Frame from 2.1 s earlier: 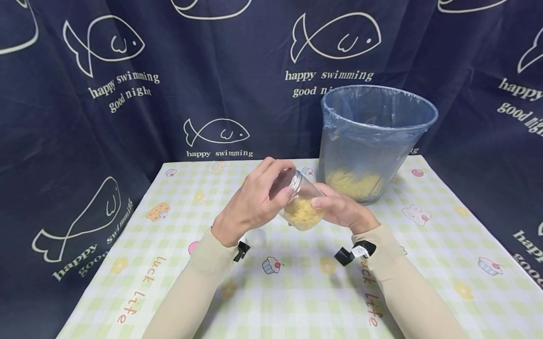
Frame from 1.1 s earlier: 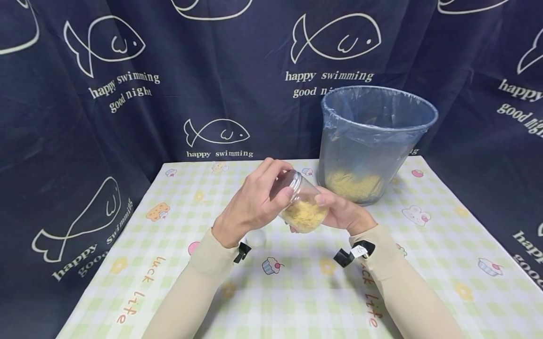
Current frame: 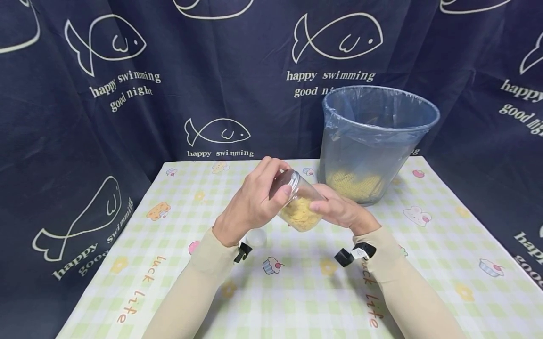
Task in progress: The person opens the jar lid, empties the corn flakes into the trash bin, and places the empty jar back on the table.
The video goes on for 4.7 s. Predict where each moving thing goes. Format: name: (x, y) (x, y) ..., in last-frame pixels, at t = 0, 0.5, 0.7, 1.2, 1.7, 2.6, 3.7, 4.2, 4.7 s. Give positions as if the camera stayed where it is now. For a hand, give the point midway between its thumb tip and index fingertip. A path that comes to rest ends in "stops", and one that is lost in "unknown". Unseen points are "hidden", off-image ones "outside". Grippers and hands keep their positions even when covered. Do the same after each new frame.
clear jar of corn flakes with silver lid: (300, 200) (300, 199) (300, 198) (298, 195) (295, 189) (292, 186) (299, 190) (302, 193) (303, 195)
left hand: (294, 182) (294, 181) (293, 181) (291, 178) (288, 175) (286, 170) (294, 171) (296, 173) (298, 174)
right hand: (302, 205) (302, 206) (301, 206) (300, 202) (296, 195) (296, 190) (300, 194) (307, 198) (309, 200)

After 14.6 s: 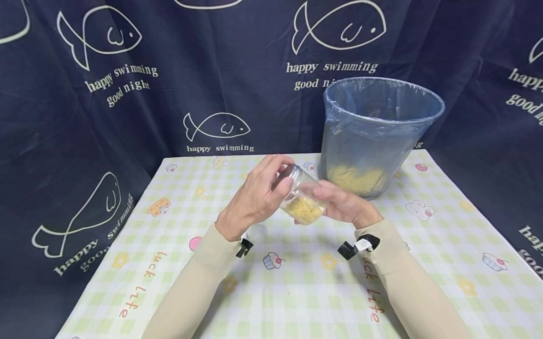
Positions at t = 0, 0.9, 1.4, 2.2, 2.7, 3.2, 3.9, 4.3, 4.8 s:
clear jar of corn flakes with silver lid: (303, 194) (301, 192) (299, 190) (296, 185) (294, 183) (294, 182) (298, 183) (299, 186) (301, 188)
left hand: (298, 173) (296, 173) (294, 171) (290, 167) (288, 166) (289, 166) (293, 163) stops
right hand: (306, 195) (303, 199) (300, 196) (298, 193) (296, 190) (296, 188) (300, 188) stops

